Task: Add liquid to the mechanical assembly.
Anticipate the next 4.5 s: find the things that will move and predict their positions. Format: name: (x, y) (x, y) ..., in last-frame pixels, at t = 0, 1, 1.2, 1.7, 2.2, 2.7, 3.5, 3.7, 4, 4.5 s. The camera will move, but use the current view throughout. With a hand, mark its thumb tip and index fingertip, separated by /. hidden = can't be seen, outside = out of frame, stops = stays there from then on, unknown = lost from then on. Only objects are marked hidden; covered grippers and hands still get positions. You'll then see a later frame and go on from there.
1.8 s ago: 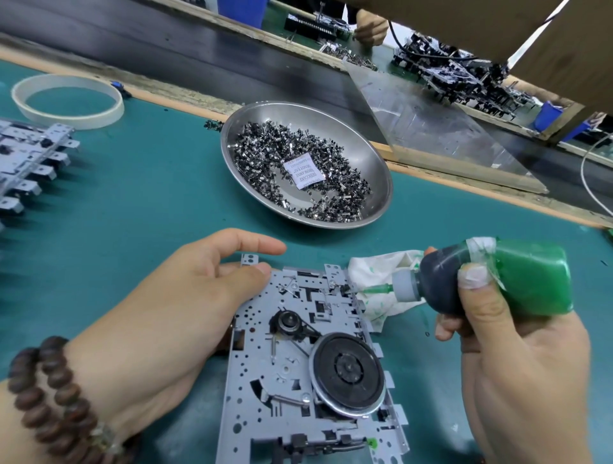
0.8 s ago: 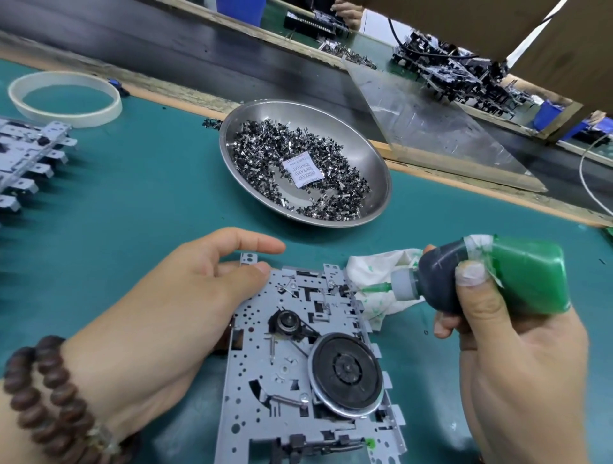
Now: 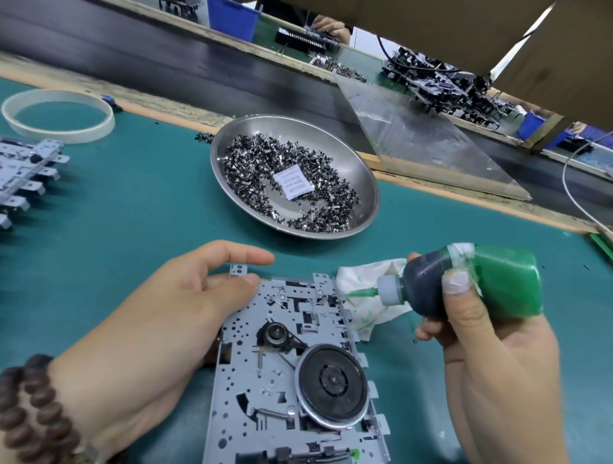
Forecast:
green squeeze bottle with needle tip: (460, 282) (473, 282) (480, 292) (485, 296) (476, 297) (468, 298) (476, 293) (468, 284) (471, 287) (426, 320)
metal mechanical assembly with black flywheel: (292, 378) (294, 374) (294, 376) (295, 380) (296, 382) (294, 381) (291, 374) (291, 368) (295, 371) (296, 362)
left hand: (266, 279)/(290, 276) (268, 277)/(289, 274) (266, 278)/(288, 270) (267, 278)/(289, 270) (269, 278)/(290, 270) (268, 277)/(289, 271) (270, 292)/(295, 274) (267, 280)/(291, 277) (266, 274)/(290, 263) (268, 268)/(288, 255)
right hand: (477, 284)/(440, 256) (469, 265)/(446, 266) (522, 299)/(458, 274) (460, 282)/(436, 272) (450, 280)/(428, 272) (426, 274)/(420, 272) (485, 290)/(422, 265) (487, 317)/(425, 259) (533, 341)/(429, 258) (469, 356)/(371, 288)

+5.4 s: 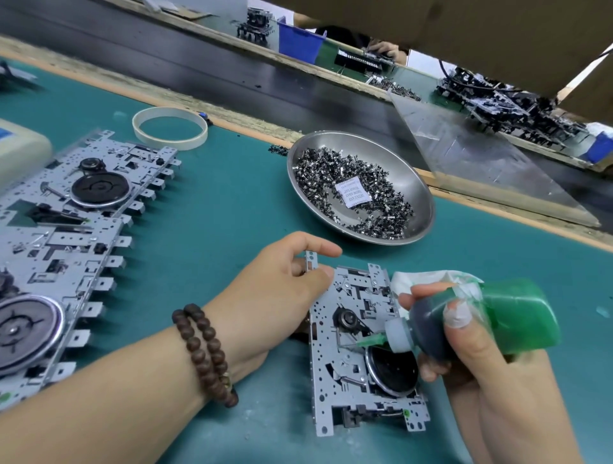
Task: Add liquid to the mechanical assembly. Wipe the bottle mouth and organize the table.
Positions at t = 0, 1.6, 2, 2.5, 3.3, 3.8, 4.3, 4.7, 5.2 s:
green squeeze bottle with needle tip: hidden hidden (550, 296) (595, 319) outside (558, 335) (519, 338) (522, 337) (517, 340)
white cloth with green stains: (421, 282) (421, 282) (421, 282) (421, 282) (421, 282) (421, 282) (421, 282) (421, 282) (433, 287)

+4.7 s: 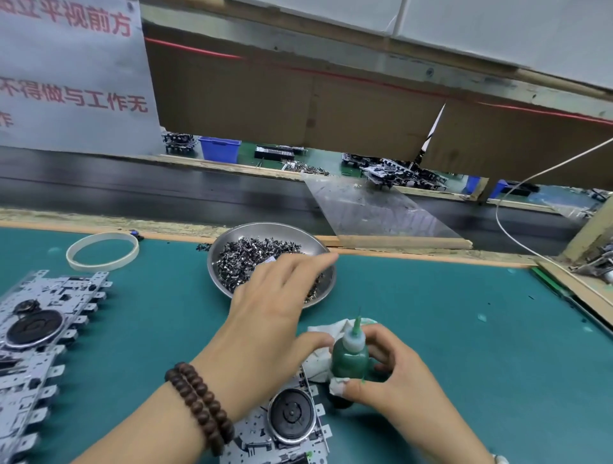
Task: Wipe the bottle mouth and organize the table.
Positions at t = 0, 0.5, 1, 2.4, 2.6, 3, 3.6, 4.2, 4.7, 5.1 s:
white cloth with green stains: (326, 349) (340, 335) (338, 311) (357, 379) (358, 382) (370, 379) (314, 352) (406, 430) (410, 388) (383, 394)
left hand: (346, 335)/(355, 252) (325, 343)/(333, 315) (339, 309)/(322, 313) (318, 427)/(358, 390) (313, 418)/(357, 388) (304, 408)/(346, 383) (308, 355)/(322, 325) (399, 446)/(405, 379) (369, 372)/(361, 311) (381, 380)/(356, 361)
right hand: (327, 396)/(331, 344) (326, 399)/(333, 345) (326, 391)/(346, 348) (324, 402)/(368, 287) (321, 402)/(363, 288) (335, 397)/(375, 290) (342, 419)/(376, 284) (358, 439)/(357, 412) (406, 386)/(413, 369) (374, 392)/(383, 376)

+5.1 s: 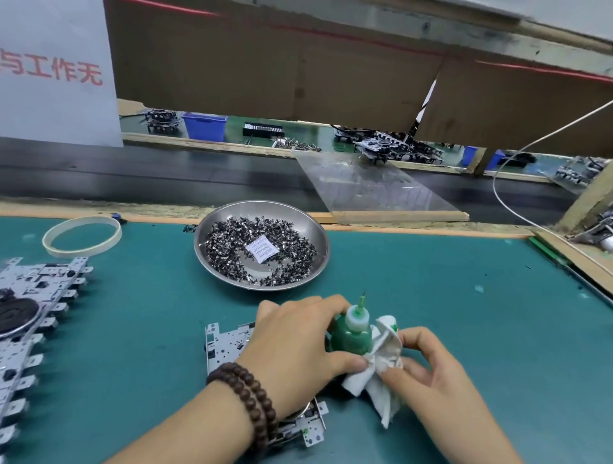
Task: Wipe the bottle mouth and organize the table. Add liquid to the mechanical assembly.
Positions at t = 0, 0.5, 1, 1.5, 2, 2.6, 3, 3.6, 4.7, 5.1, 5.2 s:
green squeeze bottle with needle tip: (351, 337) (350, 344) (344, 337) (346, 337) (347, 322) (375, 333) (371, 333) (368, 330) (333, 315) hidden hidden
white cloth with green stains: (380, 368) (384, 373) (395, 363) (388, 361) (396, 328) (424, 312) (423, 314) (423, 307) (393, 291) hidden hidden
metal mechanical assembly with black flywheel: (266, 394) (266, 394) (266, 394) (266, 394) (266, 394) (266, 394) (266, 394) (266, 391) (280, 371) hidden hidden
left hand: (378, 354)/(352, 336) (371, 365)/(355, 335) (368, 358)/(357, 325) (369, 360)/(353, 324) (373, 345)/(344, 306) (215, 369)/(214, 318) (200, 432)/(202, 363) (231, 413)/(223, 356) (251, 379)/(240, 331) unknown
right hand: (371, 367)/(380, 350) (371, 358)/(371, 366) (387, 361)/(382, 351) (356, 357)/(349, 353) (360, 334)/(349, 333) (394, 316)/(393, 325) (397, 312)/(379, 315) (395, 315)/(400, 313) (373, 306)/(378, 299) unknown

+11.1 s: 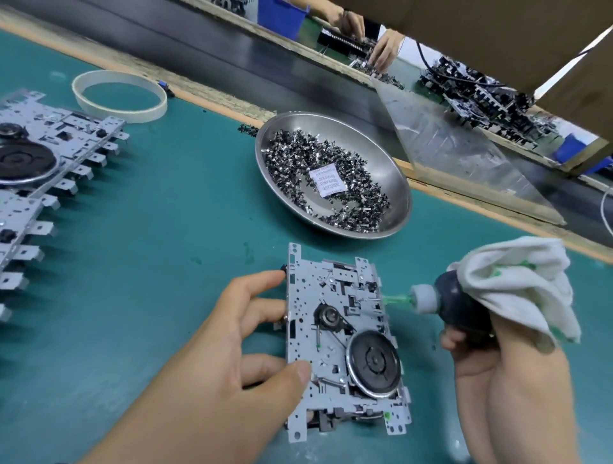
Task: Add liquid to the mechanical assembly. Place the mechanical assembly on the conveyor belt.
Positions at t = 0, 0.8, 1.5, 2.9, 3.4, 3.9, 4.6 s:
green squeeze bottle with needle tip: hidden (468, 295) (469, 295) (603, 308) hidden hidden (496, 279)
white cloth with green stains: hidden (510, 277) (511, 278) outside hidden hidden (570, 291)
metal mechanical assembly with black flywheel: hidden (345, 344) (343, 345) (393, 286) hidden hidden (593, 137)

